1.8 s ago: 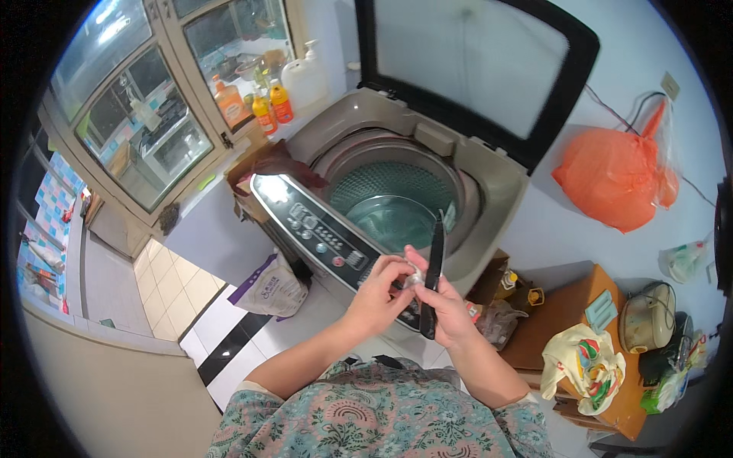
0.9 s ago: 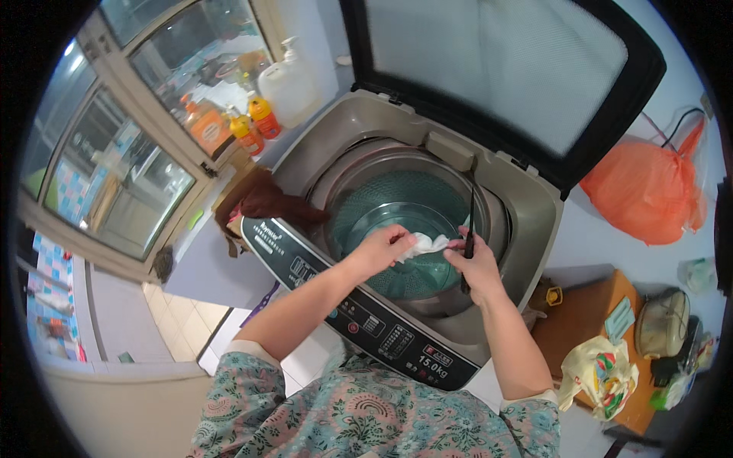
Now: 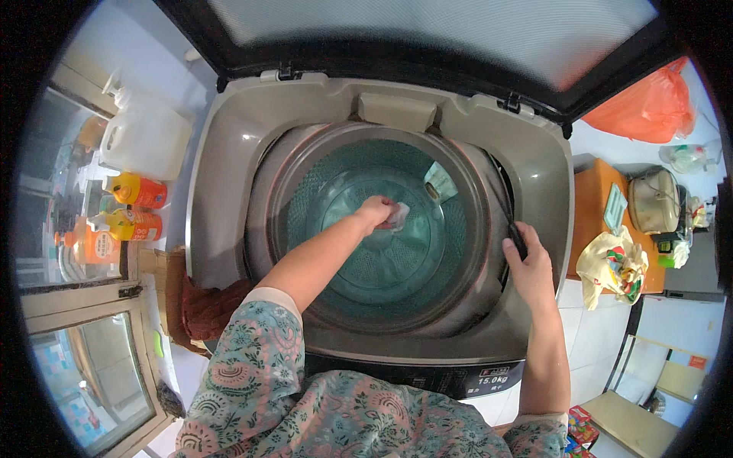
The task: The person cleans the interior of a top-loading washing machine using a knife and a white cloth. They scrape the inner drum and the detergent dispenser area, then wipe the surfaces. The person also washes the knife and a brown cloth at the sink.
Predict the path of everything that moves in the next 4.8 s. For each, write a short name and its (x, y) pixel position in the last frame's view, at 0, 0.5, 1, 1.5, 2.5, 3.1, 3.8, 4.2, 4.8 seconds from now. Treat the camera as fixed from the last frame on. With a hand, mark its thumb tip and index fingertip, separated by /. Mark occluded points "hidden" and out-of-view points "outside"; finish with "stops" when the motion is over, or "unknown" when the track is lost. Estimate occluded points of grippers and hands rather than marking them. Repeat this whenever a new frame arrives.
black knife: (512, 229) (455, 215) (445, 227) (458, 234) (439, 238) (441, 241) (440, 243) (439, 245) (439, 250)
small white cloth: (395, 216) (354, 210) (357, 227) (346, 233) (321, 272) (317, 276) (314, 272) hidden hidden
left hand: (400, 207)/(396, 205) (358, 207)/(358, 201) (361, 229)/(364, 226) (347, 236)/(351, 232) (315, 278)/(316, 276) (309, 286)/(310, 284) (313, 270)/(310, 268) (317, 275)/(317, 273) (312, 285)/(311, 282)
right hand: (511, 242)/(517, 224) (469, 233)/(471, 216) (462, 240)/(465, 227) (478, 249)/(475, 228) (465, 251)/(457, 230) (467, 255)/(461, 234) (463, 255)/(456, 234) (464, 255)/(456, 236) (467, 259)/(459, 243)

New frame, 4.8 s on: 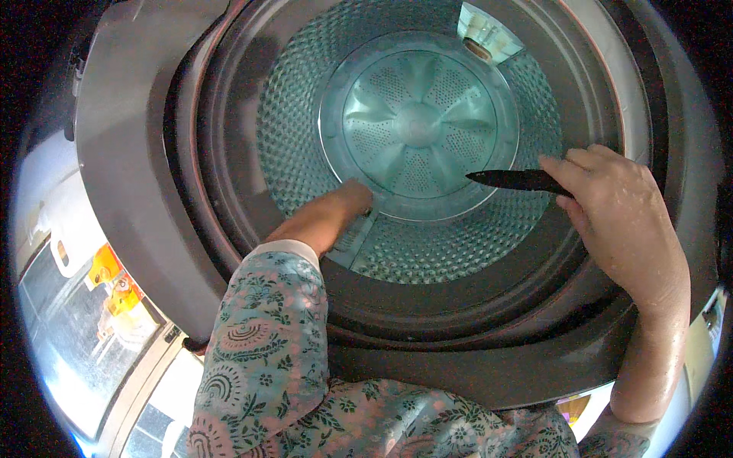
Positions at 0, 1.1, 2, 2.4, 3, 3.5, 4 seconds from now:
left hand: (362, 211)/(360, 207) (356, 221)/(357, 211) (350, 191)/(359, 185) (357, 217)/(359, 209) (364, 219)/(363, 215) (356, 185)/(358, 184) (357, 210)/(363, 198)
right hand: (576, 199)/(560, 165) (573, 197)/(563, 172) (569, 200)/(563, 179) (572, 200)/(563, 174) (574, 193)/(568, 172) (575, 197)/(569, 177) (574, 201)/(568, 178)

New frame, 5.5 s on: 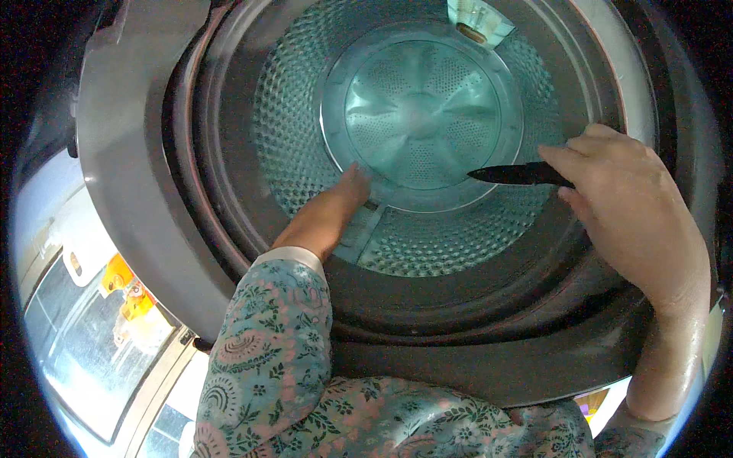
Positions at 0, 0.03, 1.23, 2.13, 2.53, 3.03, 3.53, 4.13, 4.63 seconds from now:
left hand: (365, 200)/(368, 190) (364, 200)/(367, 191) (371, 211)/(373, 203) (369, 205)/(369, 196) (389, 179)/(388, 182) (380, 178)/(375, 181) (363, 201)/(363, 193) (364, 207)/(365, 203) (366, 208)/(365, 203)

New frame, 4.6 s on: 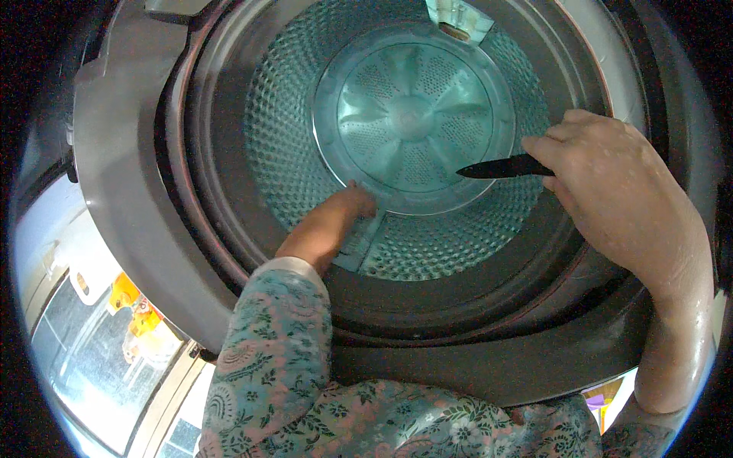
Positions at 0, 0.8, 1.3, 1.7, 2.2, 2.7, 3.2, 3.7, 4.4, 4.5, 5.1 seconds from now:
black knife: (513, 166) (513, 167) (514, 165) (518, 164) (513, 166) (510, 166) (513, 166) (516, 165) (513, 166) (513, 165) (508, 189)
small white cloth: hidden (373, 175) (364, 187) (357, 197) (348, 209) (346, 220) hidden hidden (335, 178) (334, 177) (338, 189)
left hand: (368, 214)/(367, 209) (378, 181)/(377, 181) (361, 218)/(363, 213) (356, 223)/(361, 216) (356, 206)/(348, 211) (349, 226)/(339, 220) (359, 227)/(355, 219) (361, 230)/(356, 220) (341, 188)/(336, 186) (341, 189)/(338, 187) (344, 193)/(343, 193)
right hand: (565, 179)/(553, 153) (567, 176)/(558, 157) (563, 180)/(553, 160) (562, 179)/(553, 159) (556, 176)/(547, 153) (557, 177)/(546, 154) (558, 174)/(549, 156) (559, 180)/(551, 156) (558, 180)/(553, 162) (559, 181)/(554, 163) (558, 189)/(543, 168)

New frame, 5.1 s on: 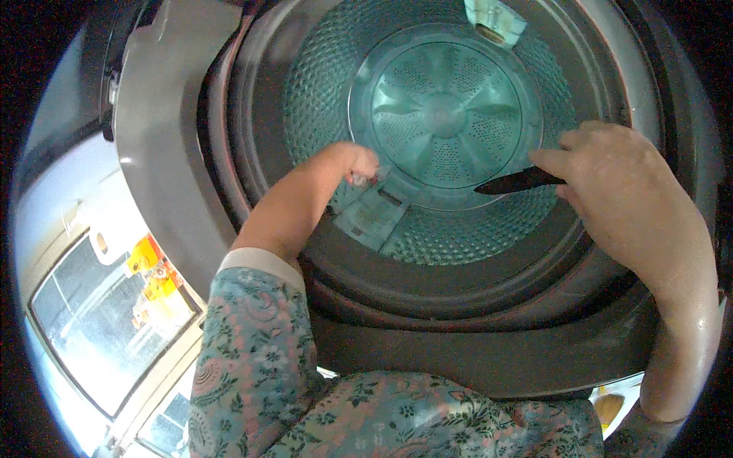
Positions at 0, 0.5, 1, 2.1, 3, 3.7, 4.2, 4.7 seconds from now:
black knife: (527, 179) (409, 184) (408, 206) (422, 208) (415, 213) (414, 210) (412, 207) (408, 204)
small white cloth: (366, 177) (313, 135) (278, 142) (273, 137) (280, 131) (284, 130) stops
left hand: (372, 182)/(371, 182) (303, 159)/(304, 147) (273, 163)/(271, 150) (270, 161)/(263, 146) (274, 153)/(268, 137) (277, 152)/(273, 137) stops
right hand: (573, 183)/(561, 162) (427, 188)/(430, 180) (421, 207)/(422, 202) (426, 213)/(435, 211) (423, 215)/(428, 211) (430, 208)/(430, 204) (428, 204)/(425, 199) (427, 200)/(417, 197)

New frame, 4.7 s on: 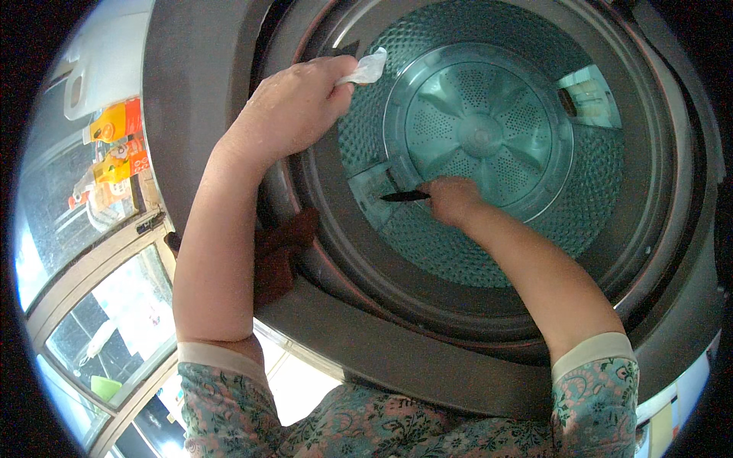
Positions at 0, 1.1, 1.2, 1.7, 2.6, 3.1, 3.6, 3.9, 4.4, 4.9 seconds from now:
black knife: (411, 196) (402, 205) (411, 203) (411, 191) (411, 192) (401, 197) (385, 197) (422, 176) (580, 237) (561, 242)
small white cloth: (368, 69) (379, 79) (381, 80) (380, 82) (378, 82) (378, 85) (369, 86) (382, 138) hidden hidden
left hand: (348, 87)/(347, 67) (358, 92)/(360, 78) (359, 92)/(361, 79) (360, 93)/(362, 81) (361, 95)/(362, 79) (359, 96)/(361, 78) (349, 100)/(352, 81) (361, 148)/(378, 135) (361, 174)/(366, 169) (373, 190)/(379, 184)
right hand: (431, 202)/(421, 194) (420, 223)/(416, 218) (424, 215)/(421, 208) (430, 197)/(418, 186) (427, 198)/(419, 187) (423, 201)/(417, 194) (410, 201)/(399, 194) (452, 173)/(444, 170) (609, 267)/(602, 250) (585, 261)/(583, 237)

